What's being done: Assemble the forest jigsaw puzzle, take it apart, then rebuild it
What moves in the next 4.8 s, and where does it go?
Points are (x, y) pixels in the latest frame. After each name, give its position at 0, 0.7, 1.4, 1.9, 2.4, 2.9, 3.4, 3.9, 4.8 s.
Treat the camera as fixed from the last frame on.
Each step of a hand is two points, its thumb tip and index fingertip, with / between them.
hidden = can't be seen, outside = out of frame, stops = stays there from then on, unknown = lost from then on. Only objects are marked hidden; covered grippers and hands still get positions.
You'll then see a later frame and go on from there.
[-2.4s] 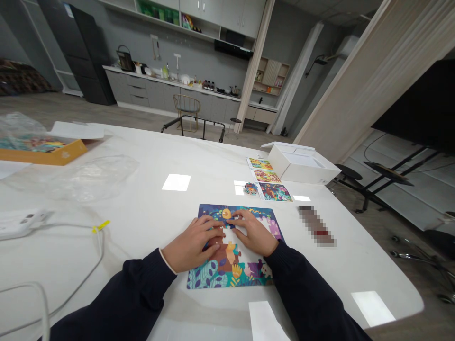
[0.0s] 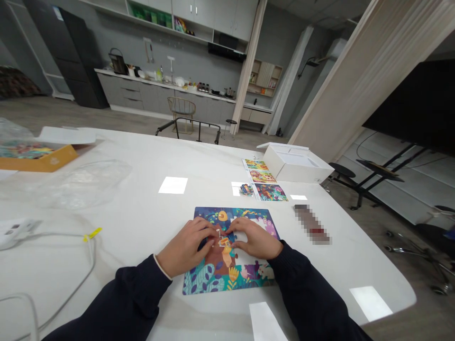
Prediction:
navy puzzle piece with orange detail: hidden hidden hidden (246, 188) (246, 188) (250, 184) (241, 224) stops
left hand: (212, 240)/(219, 240) (213, 252)/(226, 249) (213, 253)/(227, 248) (214, 244)/(226, 235) (215, 244)/(227, 235) (215, 244)/(226, 236) (214, 247)/(226, 241) stops
right hand: (231, 247)/(226, 236) (230, 248)/(224, 238) (231, 240)/(227, 232) (250, 193)/(246, 184) (252, 193)/(246, 186) (250, 191)/(248, 184) (242, 230)/(237, 222) (241, 230)/(235, 223) (239, 229)/(235, 223)

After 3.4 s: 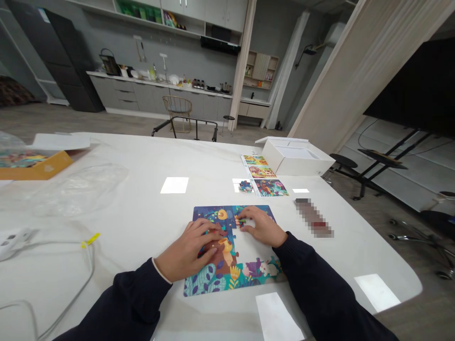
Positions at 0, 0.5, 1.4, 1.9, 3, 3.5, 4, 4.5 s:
blue and teal puzzle piece: hidden hidden hidden (245, 186) (246, 182) (240, 232) stops
right hand: (242, 228)/(237, 220) (241, 228)/(235, 221) (239, 226)/(234, 222) (249, 213)/(245, 205) (248, 191)/(246, 182) (244, 240)/(238, 231) (242, 242)/(236, 233) (241, 243)/(235, 235)

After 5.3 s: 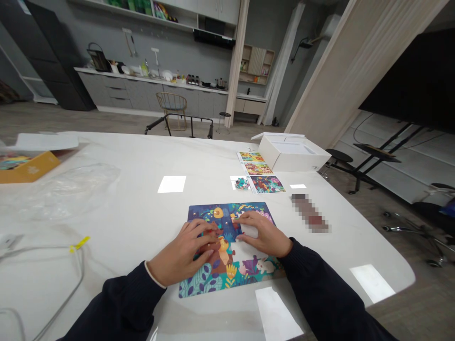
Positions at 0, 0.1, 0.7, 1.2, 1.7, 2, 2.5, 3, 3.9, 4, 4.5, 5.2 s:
turquoise patterned puzzle piece: (241, 182) (241, 182) (242, 183) (242, 209) (240, 250) (238, 250) (239, 248) stops
dark blue and green puzzle piece: hidden hidden hidden (243, 184) (243, 184) (243, 184) (243, 184) (243, 184) (243, 184) (243, 184) (242, 177) (248, 217)
right hand: (239, 236)/(234, 223) (243, 224)/(238, 210) (243, 187)/(242, 179) (247, 215)/(243, 201) (246, 260)/(237, 247) (246, 262)/(237, 249) (244, 260)/(235, 250) (242, 259)/(235, 250) (249, 191)/(244, 181) (248, 187)/(243, 177) (247, 184)/(243, 176) (251, 225)/(243, 218)

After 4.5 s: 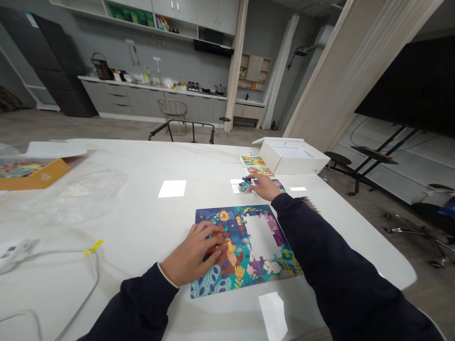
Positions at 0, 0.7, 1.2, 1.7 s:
dark blue and green puzzle piece: (247, 180) (254, 219) stops
right hand: (250, 187)/(246, 179) (256, 227)/(248, 220) stops

